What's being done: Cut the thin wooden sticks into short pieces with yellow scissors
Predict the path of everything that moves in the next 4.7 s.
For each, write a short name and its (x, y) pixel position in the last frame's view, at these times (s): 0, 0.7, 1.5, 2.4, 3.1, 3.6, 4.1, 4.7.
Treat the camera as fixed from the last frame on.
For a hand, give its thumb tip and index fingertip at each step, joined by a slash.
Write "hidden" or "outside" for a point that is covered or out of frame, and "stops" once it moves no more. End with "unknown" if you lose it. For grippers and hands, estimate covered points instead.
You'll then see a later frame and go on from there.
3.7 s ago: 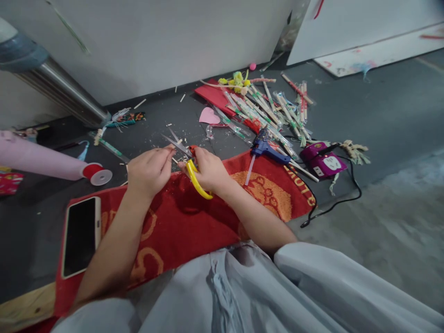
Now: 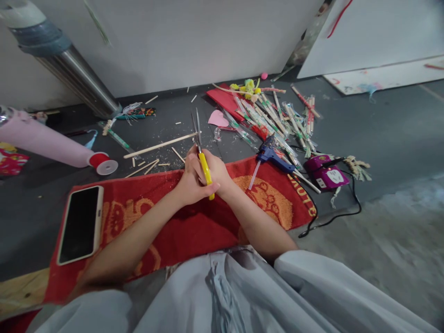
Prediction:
long thin wooden stick: (161, 145) (160, 146) (172, 149) (173, 150) (180, 145) stops
left hand: (217, 187)/(203, 147) (216, 183)/(205, 166) (179, 148)/(177, 150) (180, 147)/(181, 151) (180, 149)/(180, 153) (181, 150)/(180, 152) (177, 147)/(180, 150) (177, 148)/(181, 149)
right hand: (188, 159)/(193, 162) (187, 157)/(193, 163) (186, 159)/(199, 152) (181, 165)/(198, 152) (183, 162)/(198, 158) (185, 160)/(200, 160) (182, 164)/(200, 161) (185, 161)/(200, 165)

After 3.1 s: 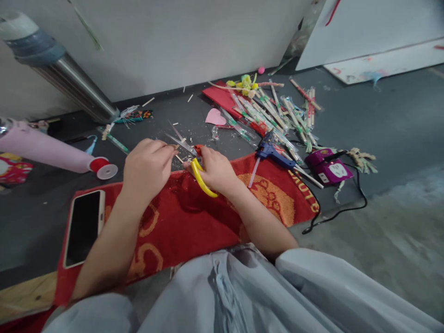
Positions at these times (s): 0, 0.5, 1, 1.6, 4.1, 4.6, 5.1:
yellow-handled scissors: (194, 160) (195, 159) (195, 158) (196, 159) (212, 148) (216, 143) (221, 139)
long thin wooden stick: (176, 146) (174, 147) (174, 146) (176, 145) (171, 121) (185, 110) (199, 99)
left hand: (176, 151)/(177, 154) (176, 152)/(177, 153) (172, 149)/(176, 151) (172, 150)/(177, 150) (209, 170)/(196, 141) (185, 146)/(188, 144) (191, 139)/(191, 139)
right hand: (179, 164)/(196, 158) (182, 161)/(198, 160) (179, 166)/(197, 162) (182, 162)/(197, 165) (197, 147)/(195, 161) unknown

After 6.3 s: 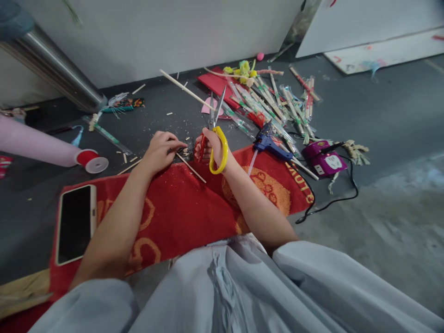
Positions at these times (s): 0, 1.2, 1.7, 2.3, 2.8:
yellow-handled scissors: (215, 131) hidden (200, 145) (196, 147) (196, 148)
long thin wooden stick: (187, 91) hidden (163, 139) (171, 133) (170, 134)
left hand: (179, 147)/(187, 147) (138, 126)/(149, 120) (152, 132)/(161, 130) (175, 131)/(179, 135) (174, 135)/(177, 145)

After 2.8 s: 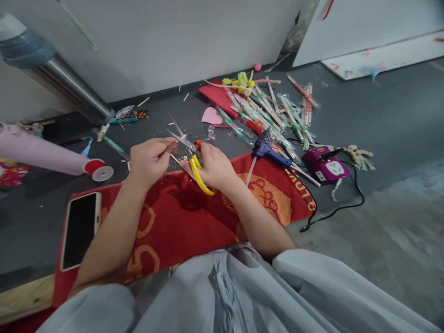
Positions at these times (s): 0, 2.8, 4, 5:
long thin wooden stick: (170, 144) (150, 144) (169, 145) (169, 147)
left hand: (173, 145)/(177, 154) (215, 180)/(194, 143) (174, 146)/(175, 147) (175, 147)/(177, 151)
right hand: (175, 164)/(195, 155) (180, 153)/(186, 161) (176, 162)/(194, 152) (176, 163)/(194, 153)

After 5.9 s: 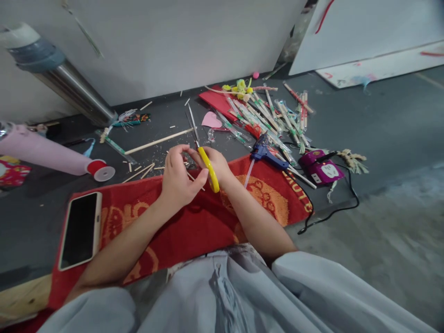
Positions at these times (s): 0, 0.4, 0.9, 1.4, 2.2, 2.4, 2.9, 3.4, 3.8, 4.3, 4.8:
yellow-handled scissors: (201, 150) (198, 150) (197, 151) (198, 148) (194, 157) (194, 157) (197, 153) (203, 149) stops
long thin wooden stick: (159, 141) (157, 141) (156, 144) (158, 141) (178, 141) (178, 141) (174, 142) (168, 144) (164, 145) (168, 145) (182, 153)
left hand: (205, 170)/(190, 149) (221, 187)/(199, 149) (219, 187)/(196, 148) (209, 170)/(199, 150) (174, 146)/(174, 148) (174, 146)/(174, 147) (173, 145)/(176, 147) (156, 152)/(158, 142) (167, 151)/(164, 149) (171, 150)/(168, 151) (184, 156)/(183, 155)
right hand: (186, 149)/(195, 162) (185, 152)/(191, 166) (184, 152)/(191, 166) (187, 148)/(194, 160) (184, 158)/(197, 162) (183, 159)/(197, 163) (184, 154)/(199, 166) (191, 146)/(204, 162) stops

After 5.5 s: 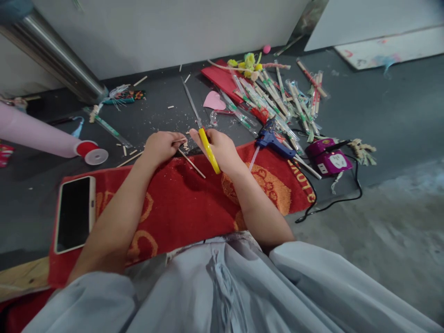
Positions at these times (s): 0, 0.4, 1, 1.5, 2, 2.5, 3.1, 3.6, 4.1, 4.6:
yellow-handled scissors: (202, 130) (201, 131) (195, 143) (195, 143) (203, 134) (203, 133) (202, 134) (201, 134) (201, 133) (199, 138)
long thin wooden stick: (179, 140) (176, 136) (165, 120) (169, 123) (174, 135) (174, 144) (175, 144) (176, 145) (176, 145) (155, 122)
left hand: (181, 142)/(184, 139) (177, 138)/(180, 135) (166, 120)/(174, 124) (173, 124)/(175, 134) (174, 135)/(175, 137) (181, 143)/(181, 140) (180, 142)/(178, 140) (181, 143)/(179, 141) (182, 143)/(180, 141) (166, 118)/(167, 122)
right hand: (190, 131)/(202, 146) (188, 131)/(201, 147) (180, 143)/(200, 147) (179, 144)/(199, 147) (188, 133)/(204, 144) (190, 133)/(203, 143) (189, 133)/(203, 142) (189, 135)/(203, 142) (189, 134)/(203, 142) (184, 137)/(200, 146)

